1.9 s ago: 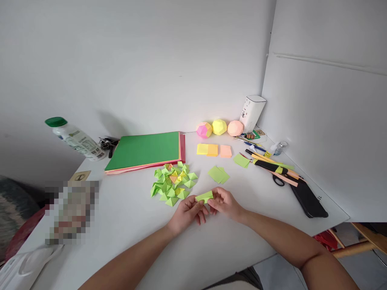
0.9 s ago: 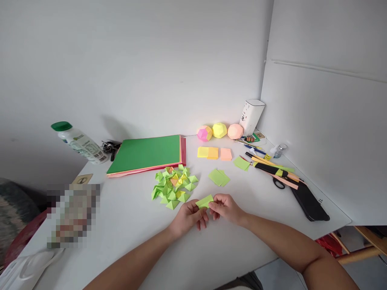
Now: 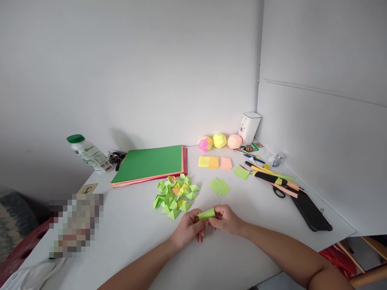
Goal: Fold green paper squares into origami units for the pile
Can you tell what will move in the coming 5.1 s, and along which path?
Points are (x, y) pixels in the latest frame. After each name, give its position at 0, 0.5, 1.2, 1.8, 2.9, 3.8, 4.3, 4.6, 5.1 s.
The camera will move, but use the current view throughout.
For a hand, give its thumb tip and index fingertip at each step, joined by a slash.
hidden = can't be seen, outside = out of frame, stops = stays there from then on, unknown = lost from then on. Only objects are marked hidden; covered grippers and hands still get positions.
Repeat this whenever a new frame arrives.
small green origami paper square: (207, 214) (204, 211) (209, 210) (206, 206) (202, 212) (205, 215) stops
left hand: (208, 219)/(203, 223) (206, 216)/(203, 220) (208, 218)/(204, 222) (205, 213)/(198, 218) (207, 212)/(205, 215) (205, 209)/(203, 214) (205, 210)/(204, 215) (205, 210)/(204, 215) (206, 213)/(205, 218)
right hand: (210, 222)/(211, 222) (215, 216)/(217, 215) (214, 220)/(212, 219) (216, 211)/(218, 212) (209, 217)/(212, 220) (209, 227)/(207, 220) (209, 229)/(205, 217) (209, 234)/(205, 217) (209, 218)/(208, 219)

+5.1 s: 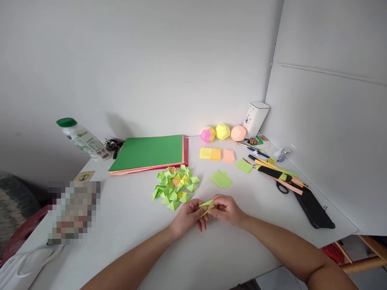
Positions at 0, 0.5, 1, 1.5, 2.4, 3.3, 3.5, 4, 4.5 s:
left hand: (208, 206)/(206, 211) (208, 205)/(205, 210) (207, 203)/(207, 210) (208, 204)/(206, 210) (208, 204)/(209, 214) (203, 199)/(206, 210) (202, 200)/(205, 210) (207, 206)/(204, 211) (210, 207)/(207, 213)
right hand: (210, 212)/(209, 212) (210, 213)/(211, 212) (211, 206)/(212, 210) (211, 206)/(211, 207) (212, 202)/(213, 207) (211, 211)/(209, 208) stops

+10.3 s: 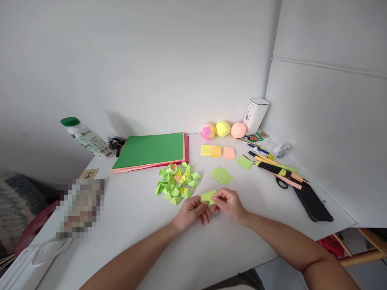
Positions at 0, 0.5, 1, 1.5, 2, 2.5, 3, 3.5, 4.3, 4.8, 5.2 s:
right hand: (213, 199)/(215, 201) (211, 202)/(211, 206) (211, 200)/(212, 207) (210, 201)/(213, 208) (212, 208)/(214, 209) (215, 198)/(215, 197) (212, 204)/(214, 205) (212, 204)/(213, 205) (218, 196)/(219, 197) stops

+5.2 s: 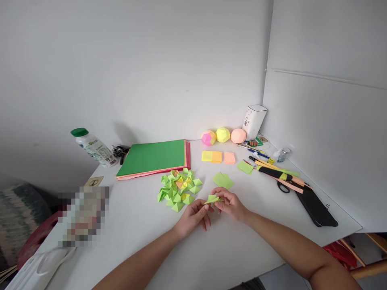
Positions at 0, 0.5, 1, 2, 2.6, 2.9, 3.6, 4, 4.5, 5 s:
small green origami paper square: (212, 199) (211, 210) stops
left hand: (209, 206)/(210, 210) (208, 205)/(211, 217) (208, 208)/(205, 205) (210, 213)/(215, 202) (212, 216)/(217, 211) (210, 209)/(211, 201) (208, 212)/(214, 204) (210, 212)/(216, 205) (210, 212)/(215, 208) (211, 212)/(215, 213)
right hand: (217, 204)/(215, 202) (215, 205)/(214, 208) (214, 207)/(216, 211) (214, 209)/(218, 209) (214, 209)/(212, 205) (214, 208)/(215, 206) (214, 210)/(216, 212) (214, 208)/(220, 208) (214, 208)/(214, 206) (215, 207)/(215, 207)

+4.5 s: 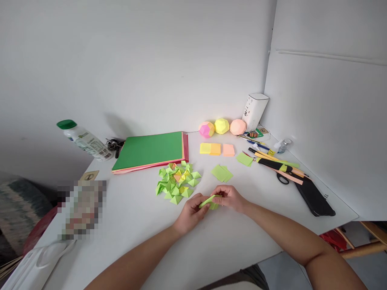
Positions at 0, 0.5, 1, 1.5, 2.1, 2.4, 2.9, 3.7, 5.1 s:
left hand: (209, 204)/(214, 200) (210, 204)/(214, 205) (209, 205)/(214, 207) (209, 204)/(214, 205) (208, 205)/(214, 200) (208, 203)/(215, 199) (209, 203)/(215, 199) (210, 203)/(213, 201) (209, 199)/(206, 201)

